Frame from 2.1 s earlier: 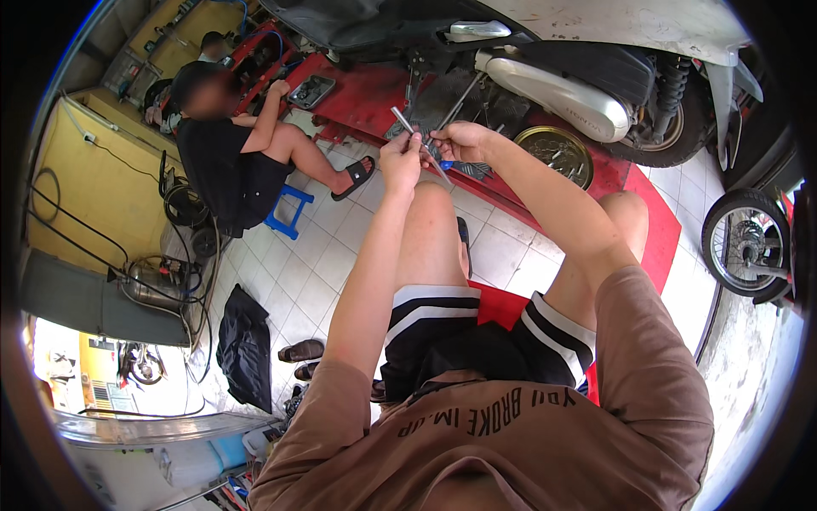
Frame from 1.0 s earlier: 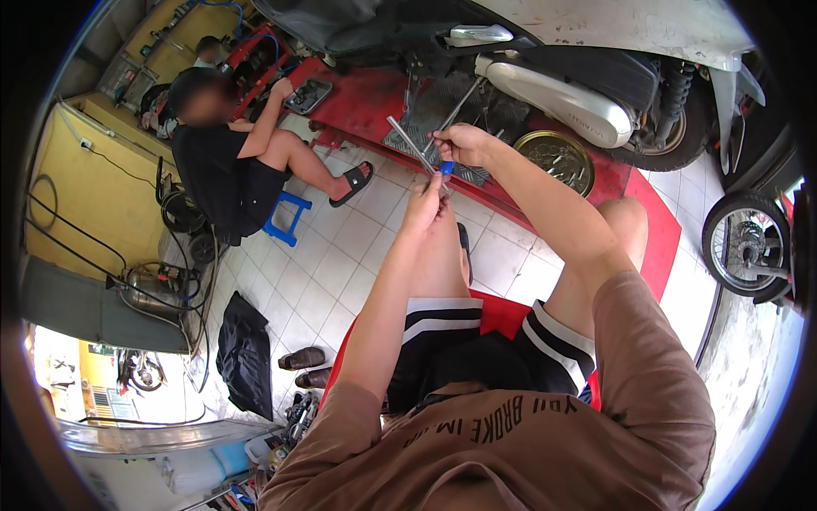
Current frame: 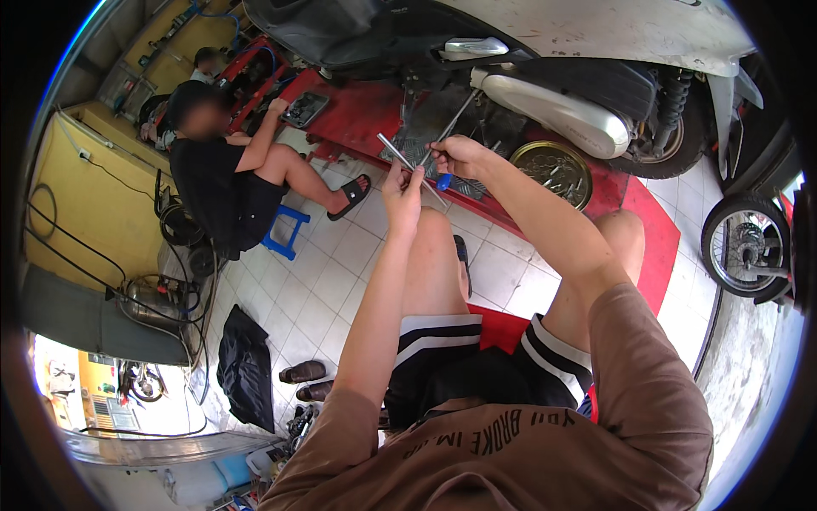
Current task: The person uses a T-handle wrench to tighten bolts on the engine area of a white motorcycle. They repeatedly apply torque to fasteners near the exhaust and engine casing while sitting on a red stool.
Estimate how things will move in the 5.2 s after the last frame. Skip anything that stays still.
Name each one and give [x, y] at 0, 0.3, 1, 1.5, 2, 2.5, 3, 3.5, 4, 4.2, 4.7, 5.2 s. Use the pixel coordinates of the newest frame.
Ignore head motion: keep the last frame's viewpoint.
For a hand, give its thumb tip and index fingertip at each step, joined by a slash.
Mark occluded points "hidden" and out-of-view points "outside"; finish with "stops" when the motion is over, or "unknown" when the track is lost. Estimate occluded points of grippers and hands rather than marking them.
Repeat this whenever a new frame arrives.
steel T-handle wrench: [440, 138] [443, 138] [444, 137] [440, 135] [444, 136] [442, 138] [442, 138] [442, 139] [467, 151] [490, 174] [586, 181] [614, 202]
left hand: [420, 170]/[413, 157] [449, 188]/[453, 189] [433, 180]/[436, 173] [409, 173]/[407, 164] [422, 186]/[425, 185] [405, 178]/[411, 185] [409, 180]/[406, 167] [404, 172]/[426, 177] [465, 190]/[484, 229] [531, 218]/[525, 251] [536, 193]/[535, 191] [555, 206]/[552, 209]
right hand: [431, 145]/[428, 148] [430, 145]/[427, 149] [421, 155]/[419, 159] [421, 150]/[417, 154] [427, 149]/[423, 152] [426, 148]/[430, 151] [426, 148]/[429, 151] [426, 147]/[429, 150] [458, 168]/[460, 178] [503, 190]/[512, 200] [611, 186]/[620, 191] [631, 206]/[641, 214]

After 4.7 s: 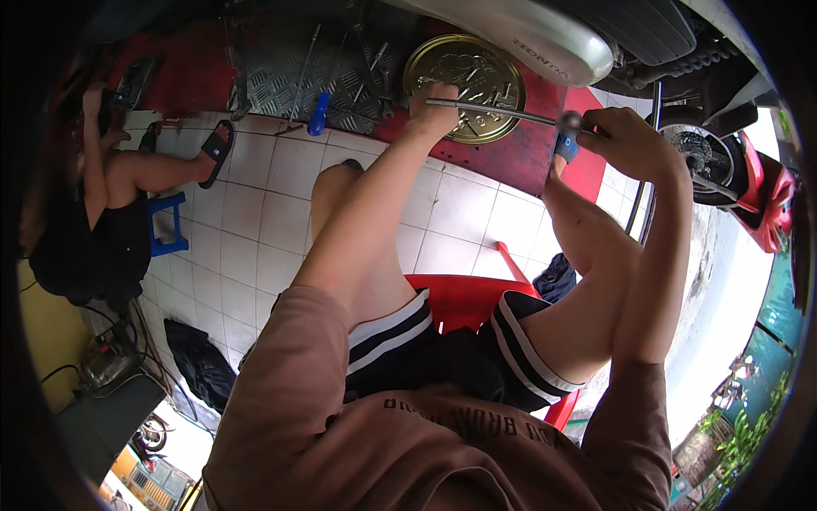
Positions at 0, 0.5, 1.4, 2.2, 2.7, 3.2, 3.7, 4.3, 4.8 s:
steel T-handle wrench: [543, 120] [579, 147] [539, 115] [548, 108] [523, 117] [448, 119] [433, 112] [423, 105] [408, 90]
small metal bolt: hidden hidden [413, 72] [424, 55] [406, 50] outside hidden hidden hidden
left hand: [450, 108]/[447, 103] [475, 118]/[471, 120] [423, 71]/[431, 69] [430, 50]/[439, 53] [440, 65]/[432, 62] [379, 1]/outside outside outside outside
right hand: [584, 139]/[592, 139] [606, 163]/[613, 165] [600, 139]/[597, 142] [600, 136]/[597, 139] [578, 156]/[567, 147] [473, 173]/[474, 178] [417, 157]/[413, 153] [397, 146]/[393, 139] [354, 135]/[354, 126]

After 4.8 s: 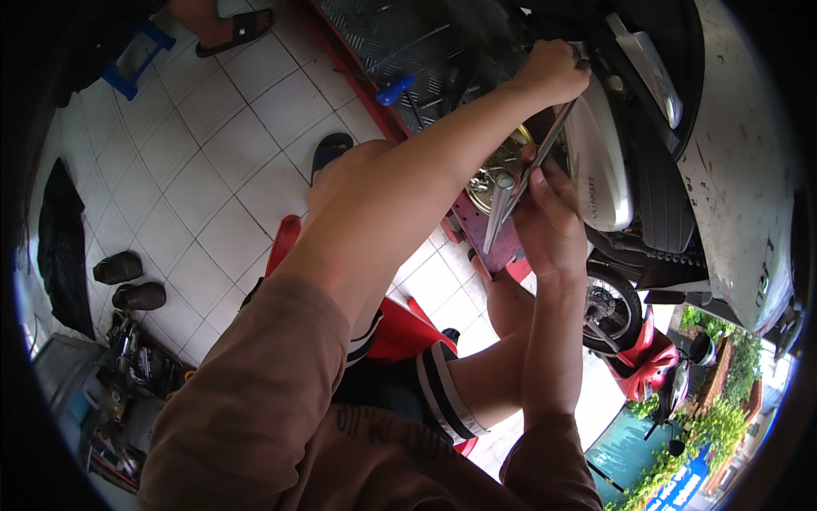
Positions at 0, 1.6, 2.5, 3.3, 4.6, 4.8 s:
steel T-handle wrench: [539, 157] [446, 64] [512, 79] [522, 85] [495, 64] [490, 66]
red plastic chair: [401, 333] [314, 317] [311, 297] stops
left hand: [583, 68]/[576, 64] [216, 385]/[208, 388] [256, 269]/[246, 194] [531, 216]/[564, 163] [446, 65]/[467, 112] [430, 63]/[463, 99]
right hand: [537, 167]/[522, 154] [379, 83]/[363, 99] [470, 76]/[454, 93] [486, 79]/[462, 106] [486, 69]/[471, 84] [496, 66]/[476, 70]

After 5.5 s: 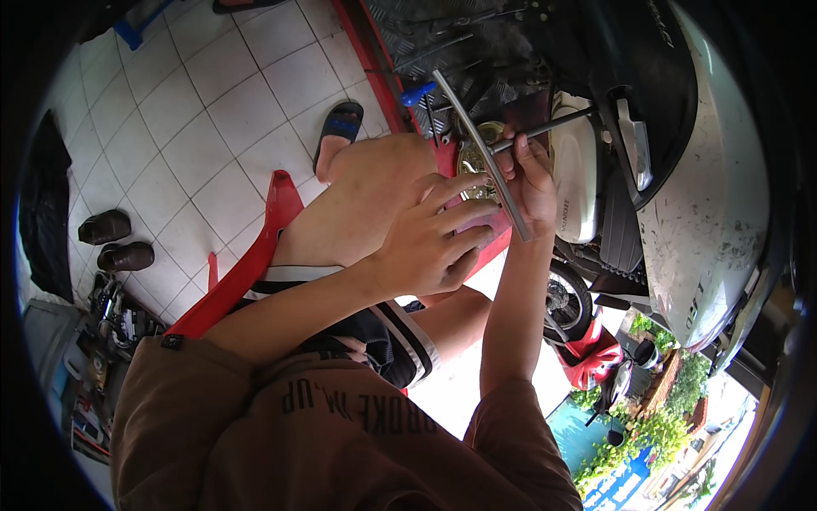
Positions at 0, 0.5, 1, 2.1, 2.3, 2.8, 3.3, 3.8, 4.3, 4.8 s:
steel T-handle wrench: [526, 134] [545, 144] [559, 152] [564, 154] [564, 160] [574, 152] [576, 150] [568, 152] [568, 144] [541, 152]
left hand: [472, 244]/[488, 233] [484, 202]/[481, 149] [519, 228]/[539, 171] [483, 204]/[488, 140] [515, 249]/[539, 198] [511, 225]/[518, 171] [537, 221]/[531, 173] [544, 264]/[540, 203] [529, 163]/[533, 185] [494, 181]/[491, 194]
right hand: [528, 136]/[507, 136] [545, 149]/[532, 137] [544, 156]/[534, 147] [566, 147]/[552, 135] [563, 154]/[551, 142] [566, 150]/[553, 143] [562, 148]/[551, 140] [571, 145]/[556, 134] [564, 142]/[549, 131] [526, 146]/[522, 152]

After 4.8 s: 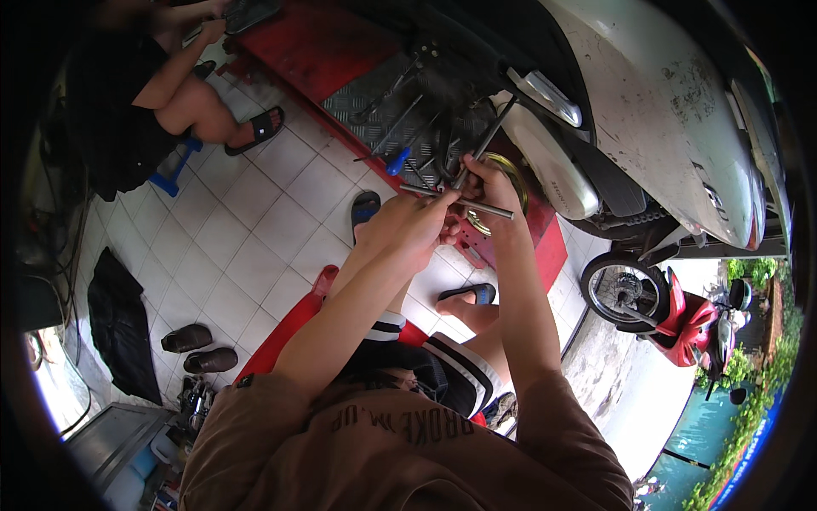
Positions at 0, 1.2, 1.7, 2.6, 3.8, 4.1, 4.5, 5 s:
steel T-handle wrench: [479, 153] [501, 318] [489, 327] [550, 340] [509, 347] [514, 347] [510, 352] [512, 311]
left hand: [451, 194]/[456, 205] [477, 374]/[453, 372] [475, 395]/[457, 388] [476, 368]/[478, 359] [508, 204]/[506, 199] [502, 208]/[504, 201] [498, 210]/[499, 209] [544, 150]/[535, 144]
right hand: [467, 156]/[469, 163] [494, 315]/[484, 337] [481, 333]/[473, 342] [533, 341]/[533, 337] [499, 375]/[493, 354] [501, 374]/[495, 354] [499, 363]/[497, 346] [505, 322]/[490, 333]

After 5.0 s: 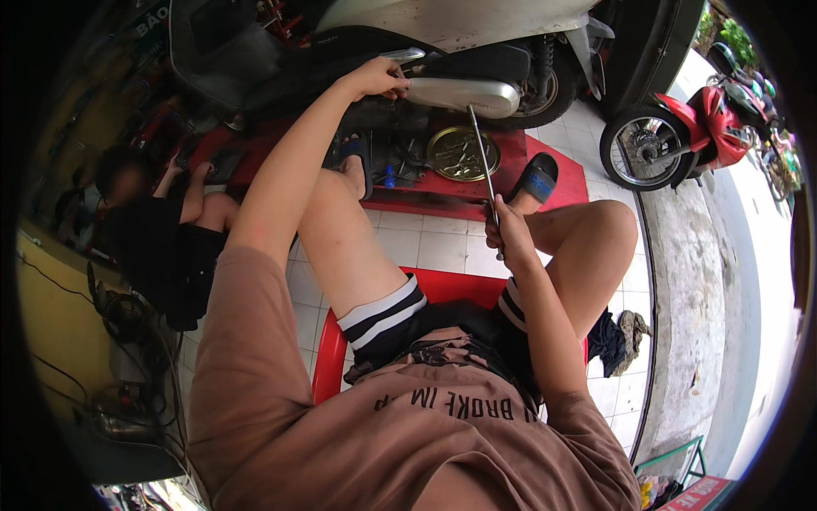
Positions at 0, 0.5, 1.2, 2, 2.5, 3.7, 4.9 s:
steel T-handle wrench: [489, 185] [468, 186] [463, 191] [429, 187] [434, 188] [464, 186] [515, 166]
small metal bolt: [401, 74] [420, 85] [417, 97] [404, 100] [414, 105] hidden hidden
left hand: [409, 83]/[404, 86] [431, 91]/[425, 98] [428, 101]/[423, 109] [406, 100]/[402, 106] [416, 106]/[412, 112] [453, 105]/[441, 92] [523, 116]/[518, 110]
right hand: [493, 198]/[490, 215] [478, 202]/[477, 224] [467, 201]/[465, 222] [442, 205]/[440, 218] [446, 201]/[445, 211] [447, 201]/[441, 201] [517, 173]/[511, 164]

